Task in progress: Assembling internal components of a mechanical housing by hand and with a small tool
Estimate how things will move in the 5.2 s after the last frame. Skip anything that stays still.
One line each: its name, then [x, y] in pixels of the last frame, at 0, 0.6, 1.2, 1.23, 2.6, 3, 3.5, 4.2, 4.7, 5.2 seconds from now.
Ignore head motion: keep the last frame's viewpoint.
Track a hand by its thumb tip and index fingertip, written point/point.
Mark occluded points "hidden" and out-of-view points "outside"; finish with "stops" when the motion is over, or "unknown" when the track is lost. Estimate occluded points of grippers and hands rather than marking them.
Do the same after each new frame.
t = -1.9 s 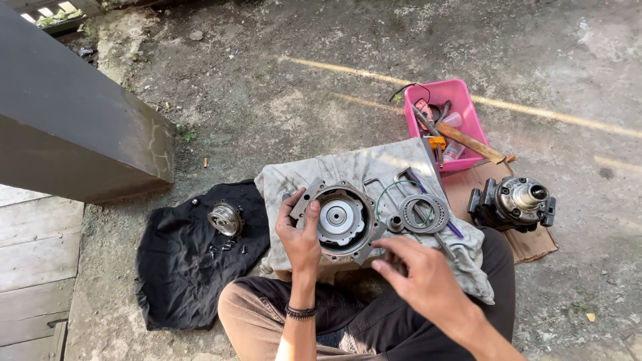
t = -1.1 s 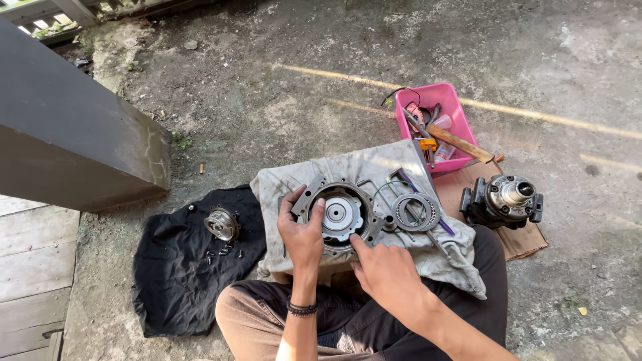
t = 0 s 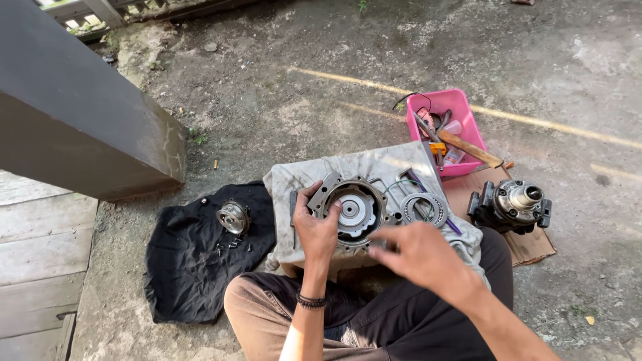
round metal compressor housing: [351, 212] [347, 209] [347, 208] [348, 209] [338, 199] [339, 199] [338, 196] [333, 212] [329, 213] [325, 207]
left hand: [339, 204]/[321, 182] [344, 222]/[319, 181] [339, 219]/[321, 180] [338, 219]/[320, 179] [324, 215]/[305, 172] [331, 217]/[295, 171] [317, 209]/[305, 182] [317, 220]/[300, 200] [317, 232]/[294, 201] [304, 217]/[290, 190]
right hand: [376, 251]/[375, 243] [362, 218]/[359, 185] [366, 215]/[365, 189] [366, 215]/[365, 189] [351, 209]/[358, 182] [358, 214]/[361, 170] [360, 195]/[360, 179] [360, 212]/[357, 185] [356, 197]/[351, 179] [353, 193]/[351, 179]

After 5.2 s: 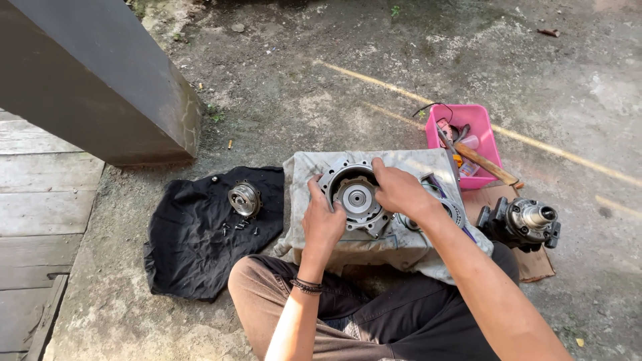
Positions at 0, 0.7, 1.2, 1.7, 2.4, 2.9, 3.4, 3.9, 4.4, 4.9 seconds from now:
round metal compressor housing: [354, 197] [356, 200] [354, 194] [356, 195] [360, 194] [374, 205] [362, 210] [379, 213] stops
left hand: [336, 202]/[323, 175] [352, 216]/[316, 175] [333, 188]/[331, 174] [335, 189]/[332, 175] [340, 192]/[339, 173] [365, 214]/[352, 168] [355, 232]/[326, 194] [367, 234]/[349, 193] [365, 237]/[354, 196] [369, 213]/[333, 180]
right hand: [382, 186]/[380, 173] [377, 213]/[381, 169] [381, 187]/[378, 166] [374, 179]/[374, 164] [379, 177]/[376, 176] [392, 197]/[385, 188] [387, 221]/[378, 184] [398, 225]/[405, 194] [401, 228]/[409, 206] [396, 223]/[406, 201]

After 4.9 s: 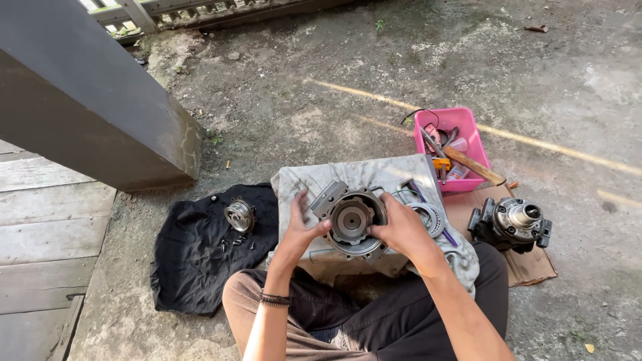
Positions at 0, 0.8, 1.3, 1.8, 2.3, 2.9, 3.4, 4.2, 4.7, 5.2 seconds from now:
round metal compressor housing: [351, 219] [351, 218] [352, 220] [352, 218] [349, 217] [336, 213] [328, 210] [336, 209] [340, 205] [335, 203]
left hand: [335, 220]/[307, 190] [326, 213]/[321, 198] [327, 211]/[326, 199] [341, 226]/[334, 192] [336, 229]/[325, 193] [328, 225]/[314, 193] [318, 222]/[305, 196] [324, 215]/[308, 192] [314, 173]/[321, 175] [310, 175]/[312, 175]
right hand: [365, 228]/[377, 207] [370, 228]/[378, 209] [369, 227]/[377, 208] [368, 226]/[376, 207] [366, 225]/[374, 207] [356, 214]/[361, 202] [348, 210]/[356, 199] [359, 209]/[358, 200] [361, 205]/[357, 202] [402, 187]/[398, 185]

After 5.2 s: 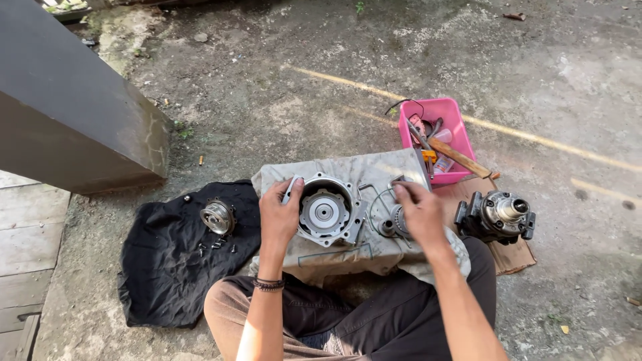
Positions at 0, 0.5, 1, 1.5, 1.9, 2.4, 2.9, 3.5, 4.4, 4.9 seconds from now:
round metal compressor housing: [327, 210] [324, 222] [322, 222] [320, 224] [317, 223] [317, 220] [316, 222] [318, 220] [320, 215] [328, 217]
flat metal washer ring: hidden [410, 222] [416, 223] [324, 218] [317, 222] [318, 221] hidden hidden hidden hidden
left hand: [299, 181]/[301, 180] [297, 193]/[299, 190] [295, 196]/[297, 190] [292, 198]/[295, 191] [301, 206]/[294, 192] [302, 224]/[297, 192] [300, 224]/[297, 193] [297, 224]/[296, 190] [296, 213]/[291, 186] [279, 205]/[297, 201]
right hand: [398, 190]/[393, 186] [420, 213]/[419, 204] [427, 218]/[427, 213] [345, 211]/[344, 203] [329, 210]/[329, 206] [338, 208]/[331, 205] [340, 205]/[338, 182] [343, 218]/[337, 193] [342, 212]/[348, 199] [345, 198]/[346, 189]

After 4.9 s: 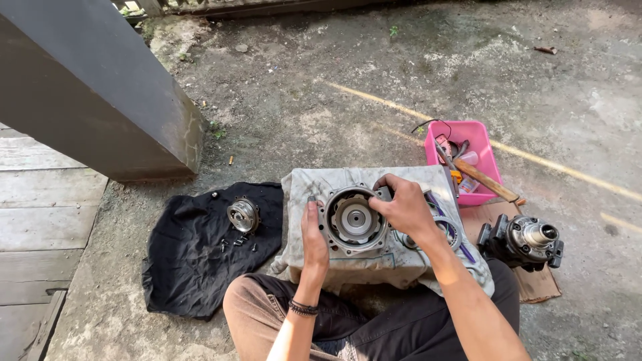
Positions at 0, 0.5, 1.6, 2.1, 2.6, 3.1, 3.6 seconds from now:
round metal compressor housing: [356, 219] [364, 221] [366, 225] stops
left hand: [312, 202]/[327, 201] [349, 224]/[337, 208] [350, 238]/[340, 212] [357, 236]/[340, 213] [361, 237]/[341, 213] [355, 239]/[341, 216] [350, 236]/[339, 215]
right hand: [374, 202]/[375, 193] [386, 215]/[386, 196] [384, 224]/[387, 201] [379, 229]/[389, 204] [371, 230]/[394, 206] [370, 229]/[385, 196] [377, 234]/[384, 197]

